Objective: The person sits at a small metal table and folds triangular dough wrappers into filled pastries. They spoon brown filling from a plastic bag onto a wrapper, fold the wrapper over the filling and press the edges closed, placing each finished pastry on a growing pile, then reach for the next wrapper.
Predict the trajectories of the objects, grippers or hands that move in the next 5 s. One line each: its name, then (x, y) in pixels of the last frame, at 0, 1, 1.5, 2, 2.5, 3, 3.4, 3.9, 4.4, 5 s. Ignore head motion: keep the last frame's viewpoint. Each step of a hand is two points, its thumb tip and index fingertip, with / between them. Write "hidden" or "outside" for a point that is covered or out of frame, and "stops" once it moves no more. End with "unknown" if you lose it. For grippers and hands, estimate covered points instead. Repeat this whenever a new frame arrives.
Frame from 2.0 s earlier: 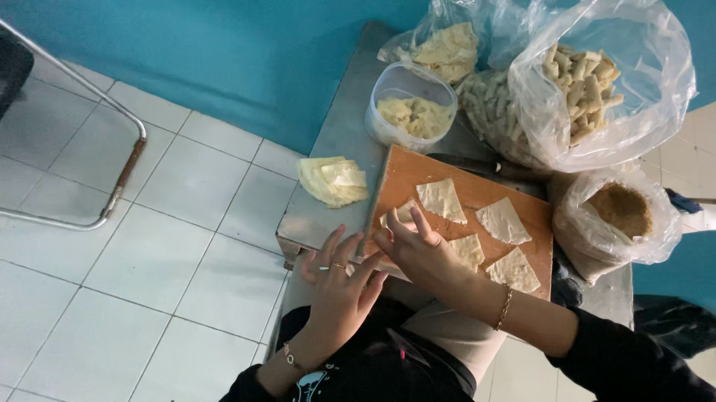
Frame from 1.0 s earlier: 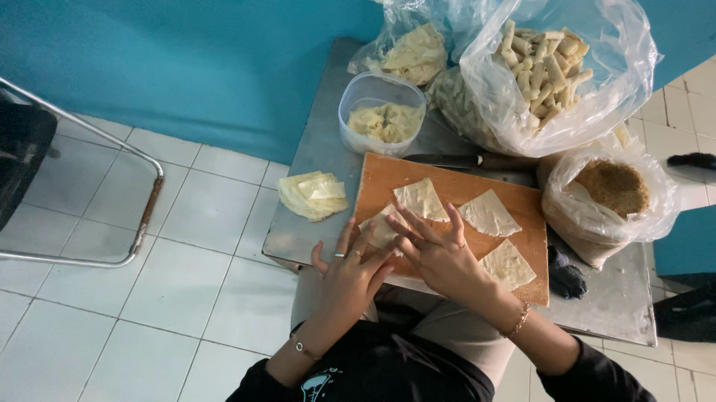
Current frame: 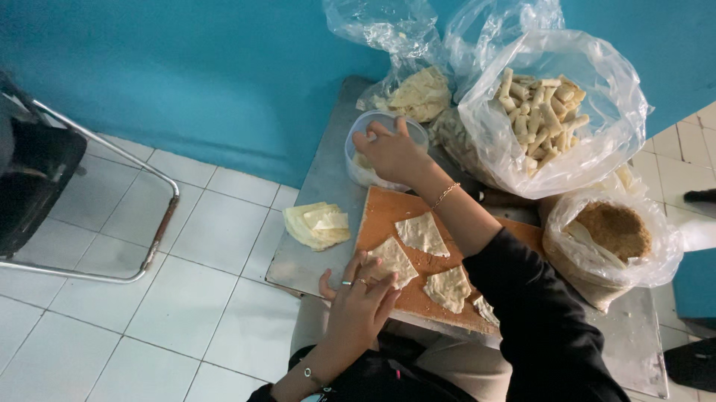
left hand: (396, 296)/(394, 278) (384, 261)/(382, 242) (432, 250)/(439, 218) (433, 232)/(442, 204) (435, 217)/(442, 194) (443, 210)/(452, 183) (447, 208)/(452, 183) (456, 228)/(456, 215) (461, 252)/(473, 228) (461, 245)/(472, 222)
right hand: (371, 153)/(351, 135) (463, 202)/(457, 185) (466, 232)/(467, 201) (474, 210)/(457, 182) (467, 210)/(450, 186) (477, 194)/(463, 174) (481, 202)/(467, 181) (511, 238)/(513, 210) (505, 239)/(492, 210) (499, 226)/(485, 206)

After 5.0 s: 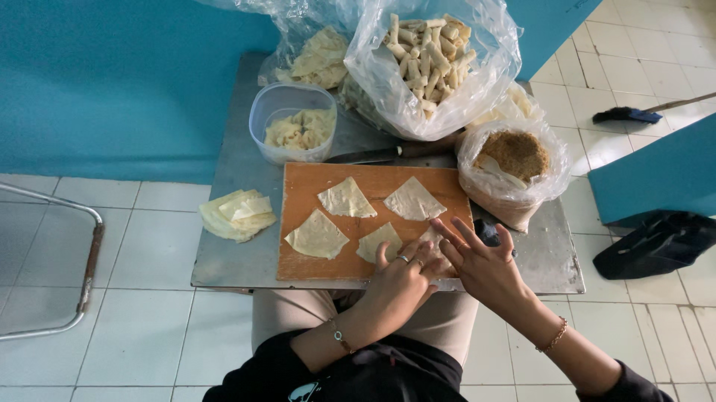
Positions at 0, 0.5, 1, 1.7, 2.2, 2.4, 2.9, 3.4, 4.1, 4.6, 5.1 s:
left hand: (432, 288)/(438, 261) (439, 288)/(437, 264) (442, 285)/(442, 260) (449, 286)/(452, 256) (451, 290)/(452, 270) (424, 282)/(424, 266) (413, 274)/(411, 253) (419, 275)/(416, 254) (425, 274)/(422, 254) (423, 272)/(422, 252) (423, 266)/(422, 247)
right hand: (463, 257)/(445, 239) (470, 259)/(454, 243) (464, 260)/(444, 237) (453, 210)/(433, 176) (463, 209)/(449, 169) (456, 249)/(424, 212) (446, 260)/(420, 230) (458, 232)/(439, 215) (400, 167)/(392, 138) (394, 170)/(375, 151) (393, 149)/(376, 127)

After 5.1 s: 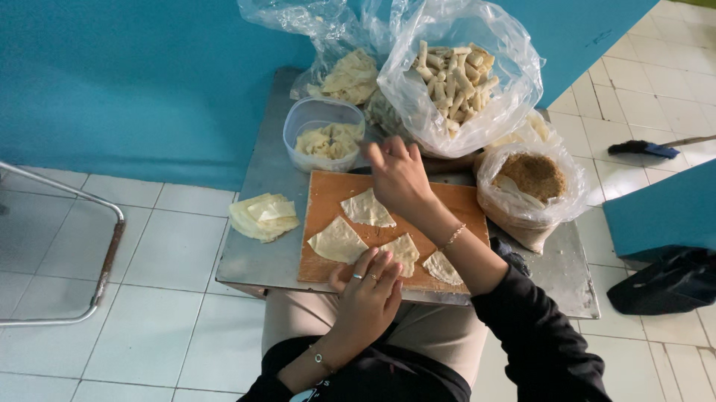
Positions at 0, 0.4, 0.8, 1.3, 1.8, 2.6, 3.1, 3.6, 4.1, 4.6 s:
pale plastic spoon: (512, 186) (512, 186) (512, 186) (522, 175) (537, 177) (425, 251) (423, 253) (448, 252) (468, 258) (464, 257)
left hand: (398, 285)/(399, 265) (394, 282)/(398, 265) (371, 271)/(369, 258) (386, 252)/(376, 241) (390, 247)/(388, 245) (380, 254)/(388, 238) (387, 264)/(398, 244) (383, 259)/(390, 242) (380, 255)/(383, 236) (377, 246)/(378, 225)
right hand: (381, 168)/(365, 145) (434, 195)/(439, 182) (527, 202)/(545, 209) (548, 180)/(547, 186) (580, 189)/(574, 195) (460, 260)/(459, 255) (461, 268)/(459, 263) (487, 260)/(483, 256) (517, 274)/(508, 276) (512, 281)/(506, 288)

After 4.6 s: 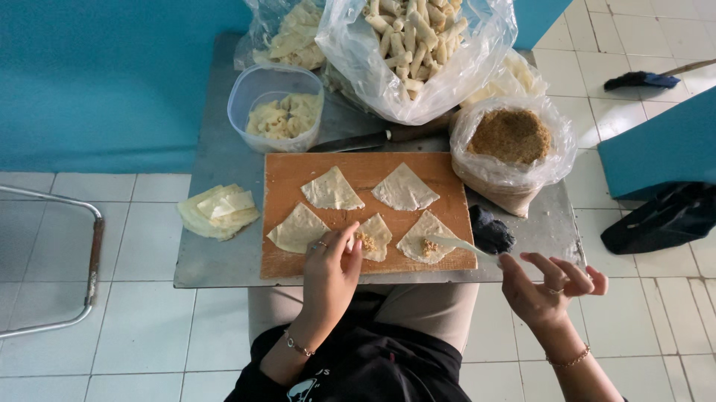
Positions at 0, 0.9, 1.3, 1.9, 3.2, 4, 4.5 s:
pale plastic spoon: (456, 243) (514, 131) stops
small triangular dough wrapper: (374, 239) (368, 233) (366, 231) (369, 229) (376, 220) (378, 219) (377, 213)
left hand: (359, 245)/(357, 223) (351, 235)/(354, 218) (352, 230)/(354, 211) (355, 230)/(356, 212) (366, 233)/(375, 210) (366, 233)/(385, 200) (373, 219)/(379, 208)
right hand: (509, 264)/(502, 272) (371, 285)/(368, 269) (361, 280)/(361, 261) (388, 270)/(391, 255) (375, 251)/(386, 227) (381, 240)/(391, 213) (382, 229)/(387, 216)

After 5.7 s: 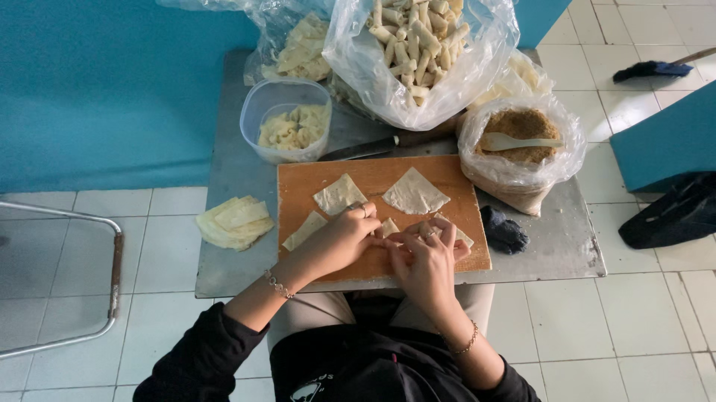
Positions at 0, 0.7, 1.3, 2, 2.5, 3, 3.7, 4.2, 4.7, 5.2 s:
pale plastic spoon: (516, 142) (516, 142) (516, 142) (516, 142) (516, 142) (516, 142) (523, 136) (522, 138) (521, 134) (549, 145)
small triangular dough wrapper: (386, 230) (389, 225) (389, 224) (398, 217) (388, 206) hidden hidden hidden hidden hidden
left hand: (373, 241)/(376, 237) (377, 236)/(374, 236) (376, 233)/(383, 228) (376, 223)/(387, 209) (370, 216)/(382, 194) (418, 257)/(407, 242) (436, 246)/(433, 238) (436, 244)/(434, 231) stops
right hand: (392, 244)/(393, 236) (389, 244)/(389, 233) (395, 239)/(391, 226) (400, 232)/(394, 221) (395, 217)/(392, 203) (436, 85)/(449, 49) (547, 146)/(564, 135) (545, 149)/(560, 141) (550, 132)/(550, 128) (606, 149)/(606, 143)

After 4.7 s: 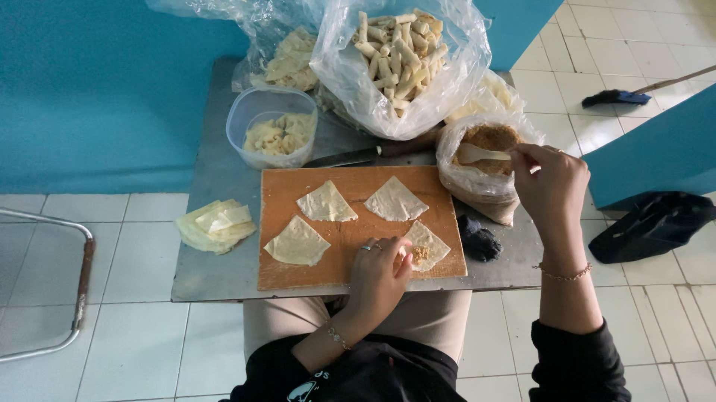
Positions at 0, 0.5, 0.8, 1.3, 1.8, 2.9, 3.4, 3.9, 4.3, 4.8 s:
pale plastic spoon: (488, 154) (514, 165) (472, 231) (451, 251) (449, 253) (452, 257) (451, 258) (496, 217) (491, 170) (491, 170)
left hand: (409, 257)/(407, 244) (406, 255)/(405, 243) (410, 261)/(409, 247) (419, 268)/(410, 236) (427, 269)/(414, 230) (427, 270)/(415, 229) (414, 260)/(410, 236) (415, 259)/(412, 235) (415, 258)/(410, 234) (417, 258)/(418, 236)
right hand: (517, 153)/(516, 149) (566, 170)/(566, 165) (516, 231)/(513, 223) (500, 256)/(497, 249) (499, 262)/(494, 260) (498, 266)/(491, 267) (498, 266)/(491, 267) (548, 233)/(553, 228) (527, 212)/(527, 194) (445, 260)/(451, 254)

